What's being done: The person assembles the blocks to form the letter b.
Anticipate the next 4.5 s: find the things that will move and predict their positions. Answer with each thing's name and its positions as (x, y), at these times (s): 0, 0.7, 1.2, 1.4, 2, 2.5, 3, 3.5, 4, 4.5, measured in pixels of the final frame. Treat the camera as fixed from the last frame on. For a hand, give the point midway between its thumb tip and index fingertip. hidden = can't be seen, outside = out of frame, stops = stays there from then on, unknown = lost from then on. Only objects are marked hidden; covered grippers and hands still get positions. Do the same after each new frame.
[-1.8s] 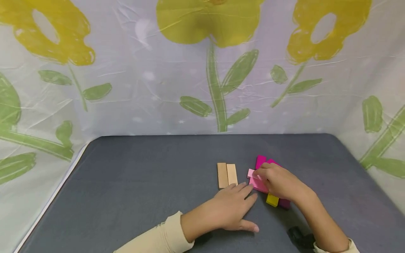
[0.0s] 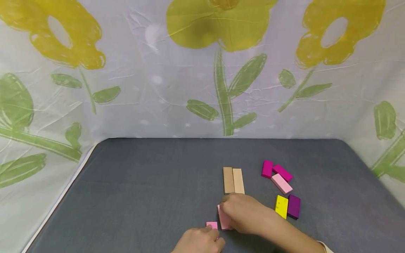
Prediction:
pink block: (212, 226) (201, 193) (202, 194) (203, 196) (204, 203) (203, 203) (203, 206) (203, 212) stops
light pink block: (223, 217) (203, 180) (204, 177) (203, 178) (203, 183) (202, 183) (203, 185) (203, 190) stops
left hand: (217, 251) (197, 208) (197, 205) (198, 206) (198, 214) (197, 213) (197, 216) (197, 221) (199, 221) (215, 187)
right hand: (226, 216) (206, 180) (206, 181) (206, 183) (202, 184) (201, 182) (201, 186) (202, 190) (202, 188) (231, 182)

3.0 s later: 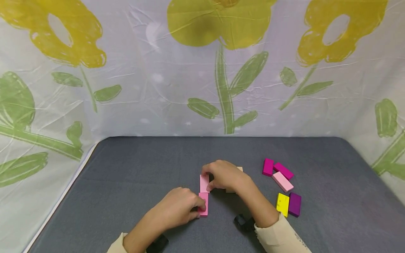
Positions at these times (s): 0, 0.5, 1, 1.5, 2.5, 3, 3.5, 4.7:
tan wooden block: (230, 190) (230, 190) (230, 190) (230, 190) (211, 166) (208, 163) (205, 164) (204, 167)
pale wooden block: (240, 169) (240, 169) (240, 169) (239, 180) (226, 155) (214, 146) (211, 145) (206, 146)
left hand: (198, 214) (199, 219) (200, 219) (216, 185) (208, 164) (205, 163) (201, 167) (198, 172)
right hand: (202, 184) (203, 188) (204, 186) (232, 180) (221, 156) (210, 148) (207, 146) (202, 153)

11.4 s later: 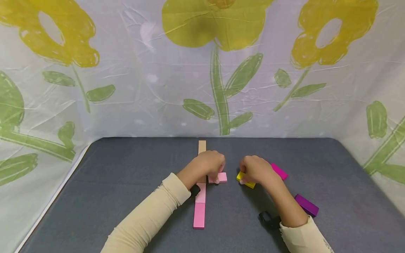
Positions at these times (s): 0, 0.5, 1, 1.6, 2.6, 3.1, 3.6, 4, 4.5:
yellow block: (246, 180) (246, 180) (246, 180) (240, 183) (238, 182) stops
left hand: (214, 178) (215, 181) (215, 183) (214, 183) (214, 184) (213, 184) (214, 184) (219, 184) outside
right hand: (239, 179) (240, 179) (239, 179) (232, 183) (229, 182) (228, 183) (228, 181) (254, 165) (254, 169)

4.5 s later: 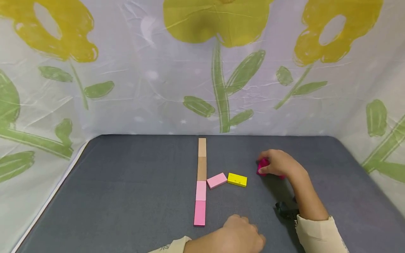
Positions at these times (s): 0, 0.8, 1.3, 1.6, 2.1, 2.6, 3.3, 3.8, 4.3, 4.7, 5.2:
magenta block: (263, 167) (265, 187) (260, 192) (259, 192) stops
magenta block: (282, 176) (282, 176) (282, 176) (282, 176) (282, 176) (282, 176) (282, 176) (282, 176) (282, 176) (283, 177) (285, 206)
left hand: outside (254, 244) (253, 243) (253, 242) (254, 241) (254, 241) (253, 242) (254, 242) (253, 241) (252, 242) (252, 248)
right hand: (254, 167) (258, 188) (254, 191) (252, 192) (251, 193) (251, 192) (251, 192) (250, 192) (282, 175) (279, 180) (284, 200)

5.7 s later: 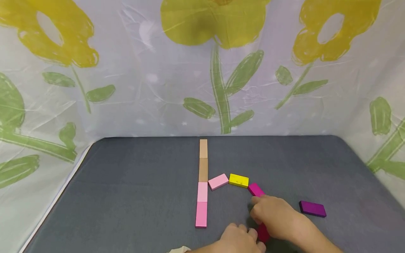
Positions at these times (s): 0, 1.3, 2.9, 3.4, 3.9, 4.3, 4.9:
magenta block: (263, 233) (257, 216) (258, 212) (258, 212) (258, 212) (258, 212) (255, 215)
purple block: (313, 209) (312, 210) hidden (219, 232) (227, 226) (220, 223) (219, 222)
left hand: outside (252, 250) outside unknown
right hand: (262, 222) (288, 200) outside (217, 235) (225, 228) (220, 224) (258, 213)

